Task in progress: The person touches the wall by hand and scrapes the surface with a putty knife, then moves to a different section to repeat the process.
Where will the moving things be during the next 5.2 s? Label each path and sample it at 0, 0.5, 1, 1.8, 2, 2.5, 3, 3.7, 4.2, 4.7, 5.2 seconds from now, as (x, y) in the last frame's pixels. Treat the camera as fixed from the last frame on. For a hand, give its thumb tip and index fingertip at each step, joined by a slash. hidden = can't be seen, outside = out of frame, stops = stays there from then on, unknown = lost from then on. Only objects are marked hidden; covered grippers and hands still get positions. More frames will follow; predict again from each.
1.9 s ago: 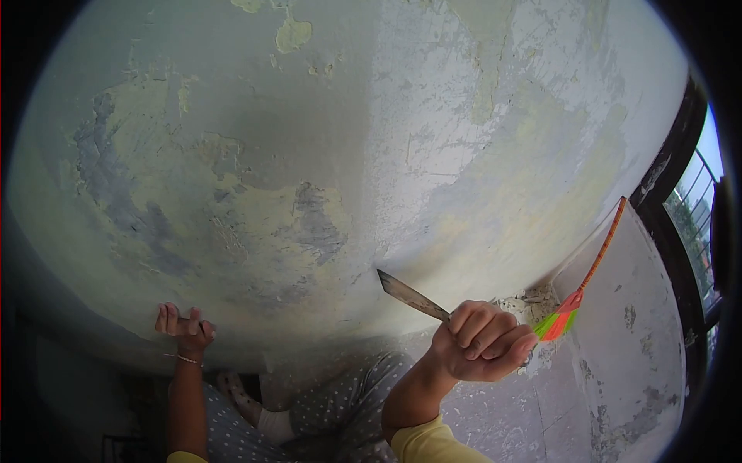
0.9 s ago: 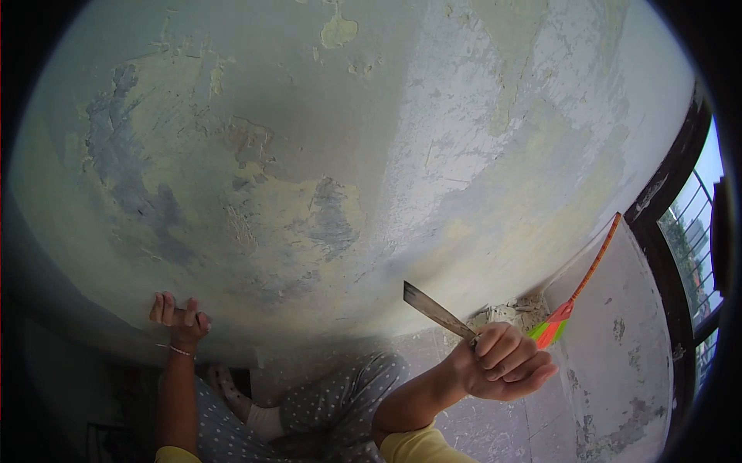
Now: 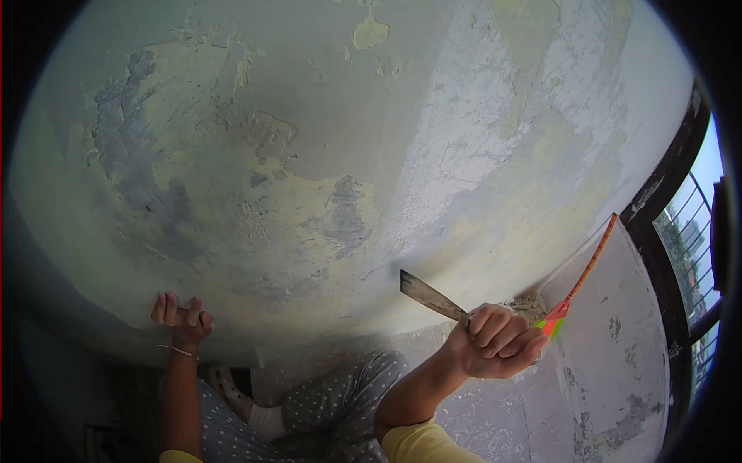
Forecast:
metal putty knife with dark handle: (464, 317) (380, 361) (382, 293) (489, 290) (519, 303) (457, 289) (528, 313) (509, 305) (451, 293) (460, 289) (512, 307)
right hand: (549, 337)/(509, 351) outside/(394, 424) (326, 366)/(352, 345) (588, 327)/(537, 322) (617, 360)/(565, 343) (533, 311)/(488, 301) (617, 390)/(573, 355) (606, 384)/(558, 348) (558, 342)/(505, 322) (554, 349)/(508, 318) (610, 386)/(563, 352)

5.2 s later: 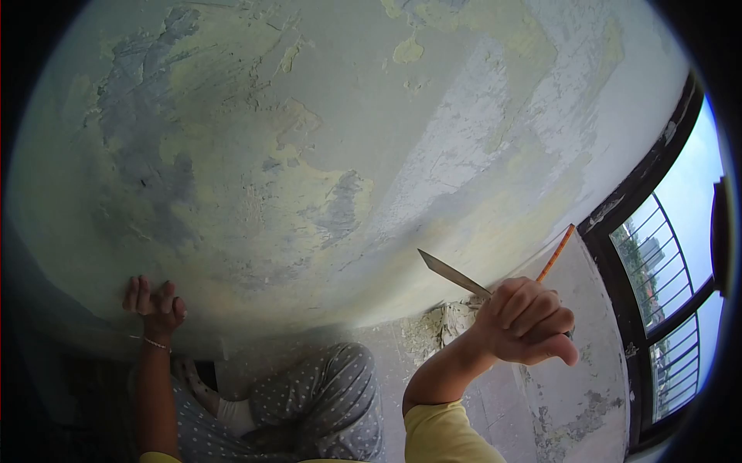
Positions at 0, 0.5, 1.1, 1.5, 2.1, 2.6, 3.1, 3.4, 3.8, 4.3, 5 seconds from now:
metal putty knife with dark handle: (488, 295) (432, 277) (445, 280) (456, 293) (420, 282) (412, 276) (425, 299) (439, 304) (405, 289) (436, 305) (387, 288)
right hand: (576, 359)/(532, 333) (522, 327)/(477, 305) (528, 339)/(487, 311) (537, 343)/(493, 319) (510, 325)/(462, 309) (501, 315)/(456, 302) (517, 367)/(475, 335) (509, 383)/(470, 339) (482, 367)/(447, 329) (506, 393)/(471, 346) (462, 350)/(433, 319)

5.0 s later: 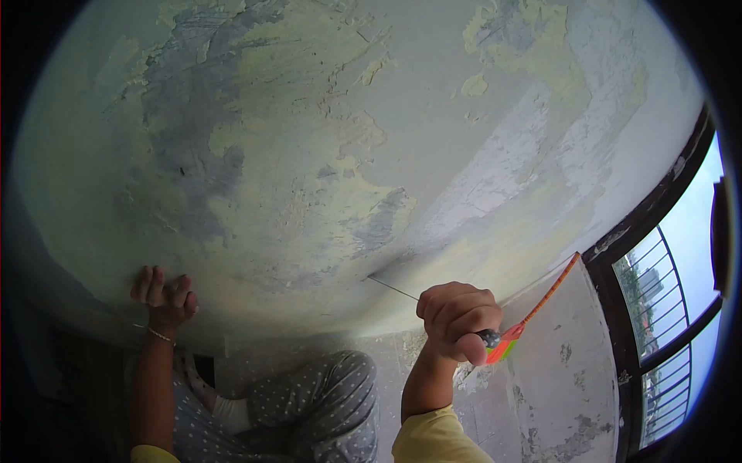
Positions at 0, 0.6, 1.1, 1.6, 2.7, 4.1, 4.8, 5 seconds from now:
metal putty knife with dark handle: (421, 302) (461, 312) (453, 297) (489, 315) (462, 297) (491, 321) (438, 300) (498, 314)
right hand: (489, 363)/(458, 333) (538, 369)/(498, 344) (531, 342)/(488, 324) (561, 377)/(523, 351) (544, 346)/(502, 323) (560, 394)/(525, 361) (503, 351)/(470, 328) (550, 380)/(514, 346)

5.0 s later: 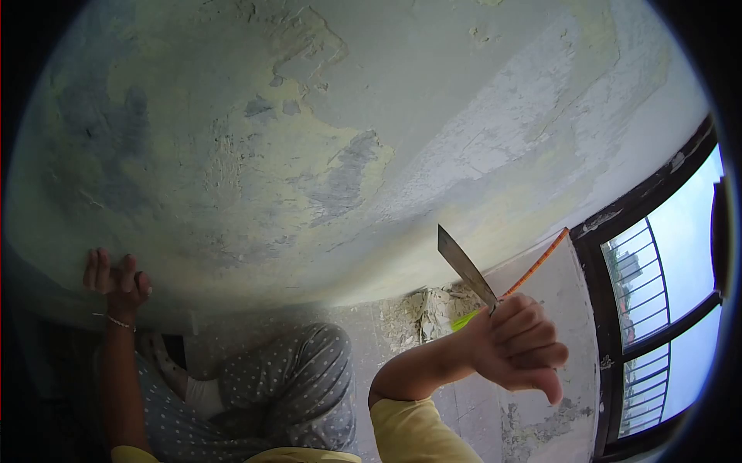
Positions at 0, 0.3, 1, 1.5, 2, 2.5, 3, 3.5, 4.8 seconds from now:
metal putty knife with dark handle: (494, 303) (500, 297) (497, 271) (533, 280) (507, 271) (535, 294) (502, 281) (487, 264) (332, 399)
right hand: (552, 389)/(512, 344) (572, 376)/(535, 342) (579, 348)/(536, 315) (615, 336)/(577, 318) (597, 331)/(545, 308) (617, 356)/(580, 333) (604, 357)/(552, 329) (593, 295)/(531, 282) (357, 357)/(351, 370)

